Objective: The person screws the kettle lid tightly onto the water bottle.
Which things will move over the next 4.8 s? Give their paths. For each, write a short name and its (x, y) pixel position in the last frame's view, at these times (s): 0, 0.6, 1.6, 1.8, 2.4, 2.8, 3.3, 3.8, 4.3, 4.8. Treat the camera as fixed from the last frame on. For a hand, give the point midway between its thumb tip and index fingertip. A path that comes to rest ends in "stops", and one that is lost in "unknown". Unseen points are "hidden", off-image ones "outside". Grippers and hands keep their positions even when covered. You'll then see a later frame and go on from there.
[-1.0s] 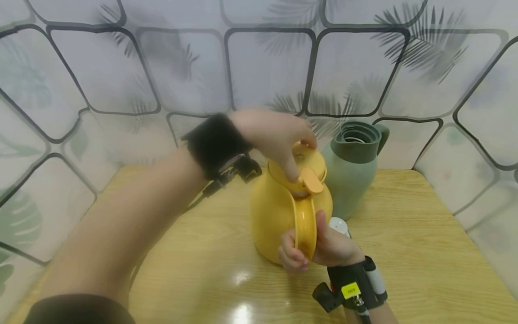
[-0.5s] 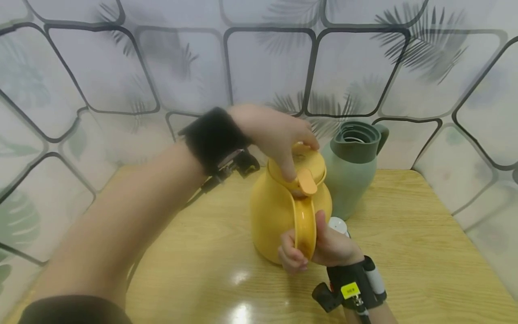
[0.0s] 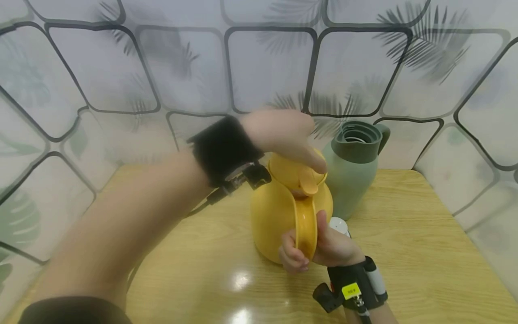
left hand: (311, 161) (307, 167) (312, 163) (312, 165) (310, 168) (308, 170) (307, 170) (307, 170) (313, 159) (304, 169)

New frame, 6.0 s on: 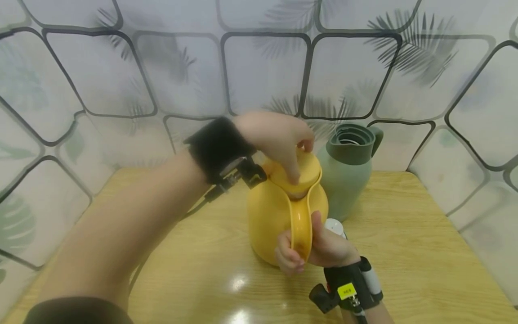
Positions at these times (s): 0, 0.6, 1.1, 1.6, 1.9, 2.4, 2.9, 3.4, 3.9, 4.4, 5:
left hand: (302, 167) (299, 168) (298, 169) (312, 158) (307, 166) (306, 166) (308, 165) (306, 167) (305, 169) stops

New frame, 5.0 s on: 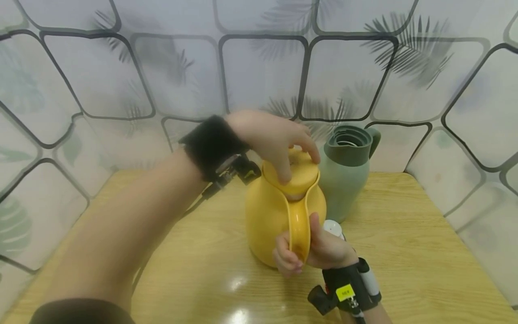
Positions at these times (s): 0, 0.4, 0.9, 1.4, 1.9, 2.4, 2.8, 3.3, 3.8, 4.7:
left hand: (300, 172) (310, 166) (303, 169) (306, 172) (310, 172) (308, 175) stops

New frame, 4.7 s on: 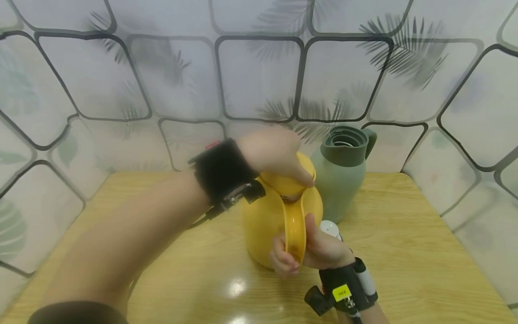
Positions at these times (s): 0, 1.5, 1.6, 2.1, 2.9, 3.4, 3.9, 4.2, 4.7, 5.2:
left hand: (300, 175) (289, 180) (290, 180) (296, 175) stops

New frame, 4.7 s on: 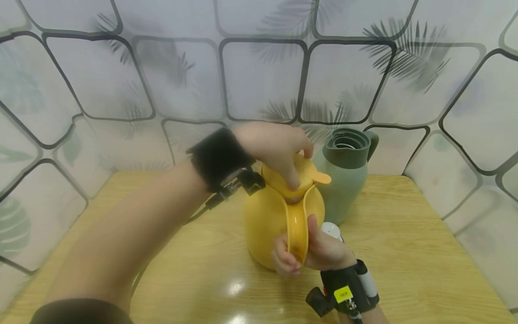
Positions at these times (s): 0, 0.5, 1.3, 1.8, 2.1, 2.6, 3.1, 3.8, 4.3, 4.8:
left hand: (301, 173) (299, 175) (301, 178) (321, 179) (324, 178) (319, 178) (321, 176) (315, 181) stops

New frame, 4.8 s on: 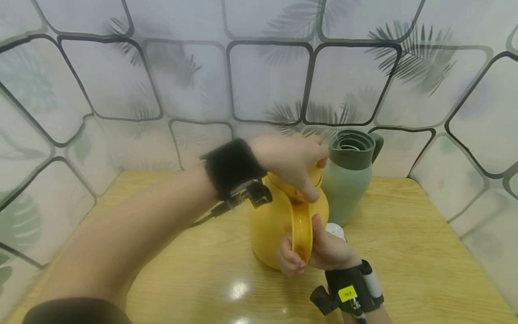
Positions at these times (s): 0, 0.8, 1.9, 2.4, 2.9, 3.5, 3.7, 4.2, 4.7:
left hand: (318, 183) (316, 184) (315, 185) (316, 184) (308, 172) (259, 190) (260, 200) stops

